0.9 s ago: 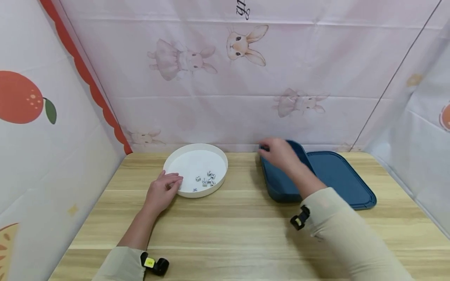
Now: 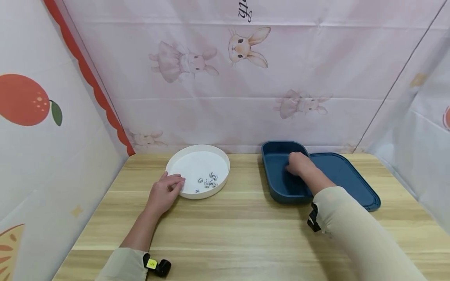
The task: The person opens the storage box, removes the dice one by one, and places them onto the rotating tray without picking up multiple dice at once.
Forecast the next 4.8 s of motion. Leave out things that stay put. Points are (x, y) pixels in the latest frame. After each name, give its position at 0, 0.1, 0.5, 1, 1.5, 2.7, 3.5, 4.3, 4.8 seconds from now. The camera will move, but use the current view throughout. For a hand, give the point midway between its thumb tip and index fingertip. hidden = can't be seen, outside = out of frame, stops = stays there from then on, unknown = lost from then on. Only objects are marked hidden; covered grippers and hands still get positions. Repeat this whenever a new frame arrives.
small white die: hidden hidden hidden hidden hidden (246, 157) (205, 170) (206, 175) (206, 178)
right hand: (285, 165) (284, 166) (284, 166) (286, 162) (285, 166) (242, 158) (201, 171) (203, 174) (228, 159)

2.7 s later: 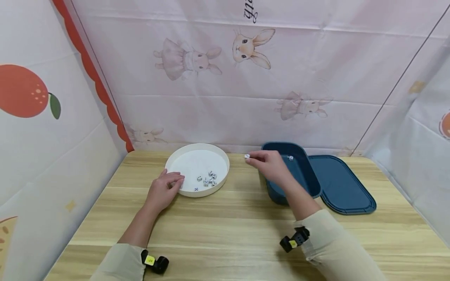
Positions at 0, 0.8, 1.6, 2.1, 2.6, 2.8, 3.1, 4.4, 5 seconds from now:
small white die: (247, 157) (205, 168) (206, 174) stops
right hand: (242, 158) (201, 170) (203, 172) (228, 158) (274, 150) (279, 154) (281, 159) (284, 166) (278, 158)

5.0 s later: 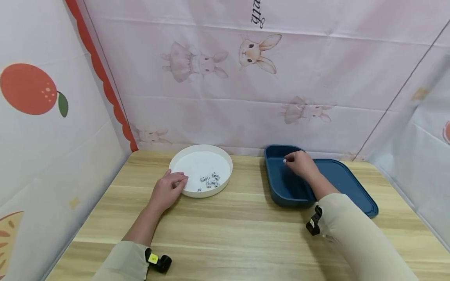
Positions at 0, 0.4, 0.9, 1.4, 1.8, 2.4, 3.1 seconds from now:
small white die: (285, 161) (274, 155) (251, 156) (227, 165) (221, 172) stops
right hand: (281, 161) (270, 155) (247, 156) (223, 165) (218, 172) (223, 168) (268, 165)

